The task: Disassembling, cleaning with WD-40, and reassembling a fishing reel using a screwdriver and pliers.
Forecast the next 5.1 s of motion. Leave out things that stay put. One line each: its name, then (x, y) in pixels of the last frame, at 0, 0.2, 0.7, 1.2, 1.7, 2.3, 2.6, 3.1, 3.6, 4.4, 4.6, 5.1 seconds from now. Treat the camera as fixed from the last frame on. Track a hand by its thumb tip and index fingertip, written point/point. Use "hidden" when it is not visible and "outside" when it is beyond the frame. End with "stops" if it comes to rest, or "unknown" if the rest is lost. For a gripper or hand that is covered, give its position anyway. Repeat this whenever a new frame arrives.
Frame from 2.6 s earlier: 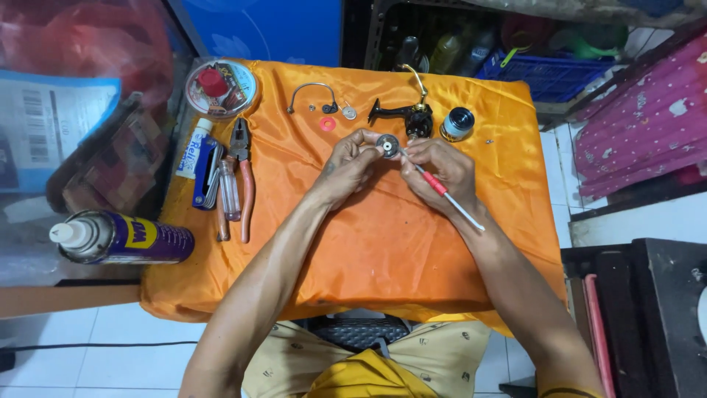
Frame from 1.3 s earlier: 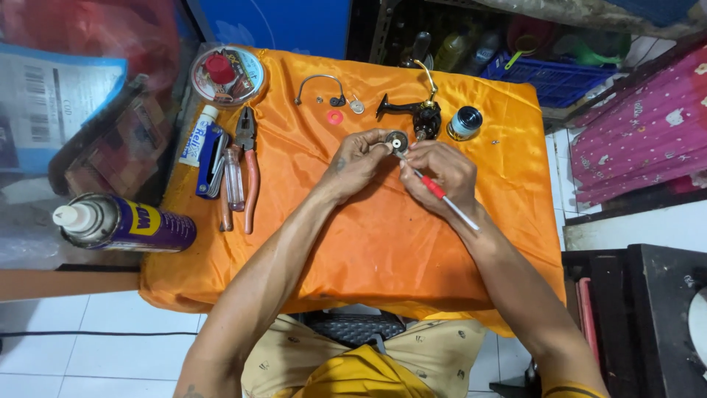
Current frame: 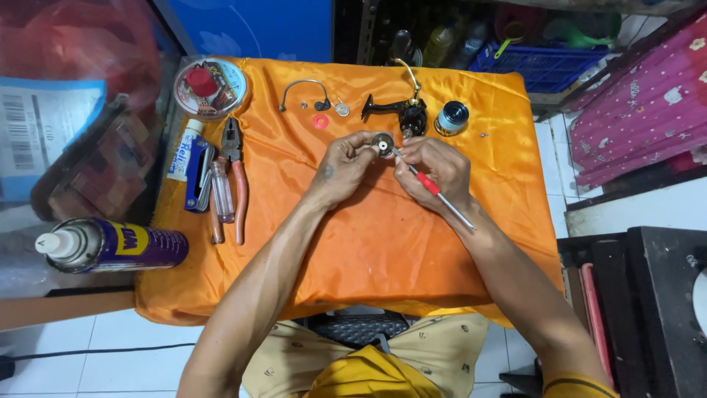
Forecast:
left hand: (379, 147)/(392, 134) (383, 149)/(393, 130) (379, 149)/(390, 131) (377, 147)/(389, 132) (375, 146)/(387, 135) (376, 148)/(388, 135) (374, 151)/(383, 115) (386, 160)/(394, 123) (385, 159)/(392, 125) (384, 159)/(391, 124) (384, 158)/(391, 126) (377, 158)/(386, 133)

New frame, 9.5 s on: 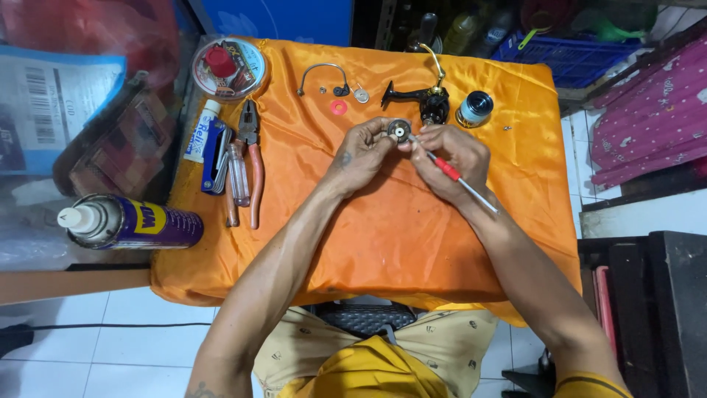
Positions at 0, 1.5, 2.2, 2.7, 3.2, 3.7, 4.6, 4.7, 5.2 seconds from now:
left hand: (399, 136)/(411, 121) (396, 138)/(409, 124) (395, 137)/(409, 126) (398, 138)/(410, 124) (395, 136)/(408, 123) (399, 143)/(408, 131) stops

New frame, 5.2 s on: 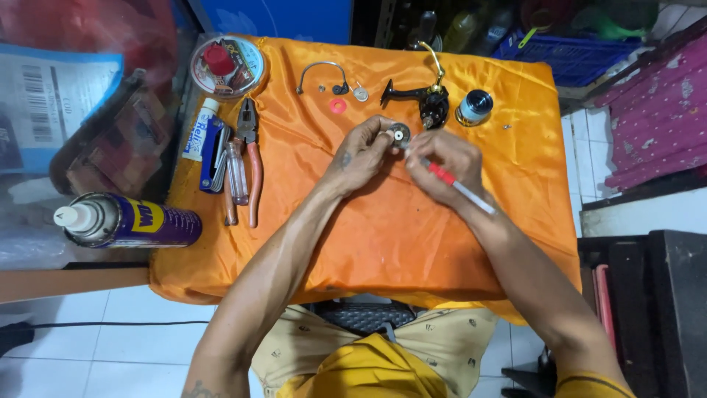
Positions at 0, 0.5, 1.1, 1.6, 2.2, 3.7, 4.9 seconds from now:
left hand: (396, 135)/(408, 134) (391, 134)/(403, 134) (388, 134)/(399, 138) (390, 126)/(396, 142) (393, 126)/(398, 141) (401, 128)/(404, 137) (400, 131)/(410, 132)

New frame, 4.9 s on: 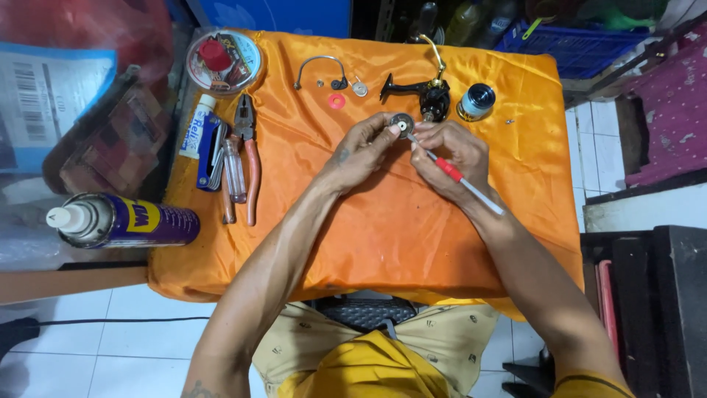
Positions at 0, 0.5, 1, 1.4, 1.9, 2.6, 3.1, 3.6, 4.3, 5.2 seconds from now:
left hand: (399, 129)/(410, 130) (402, 127)/(409, 134) (401, 127)/(410, 110) (397, 122)/(415, 113) stops

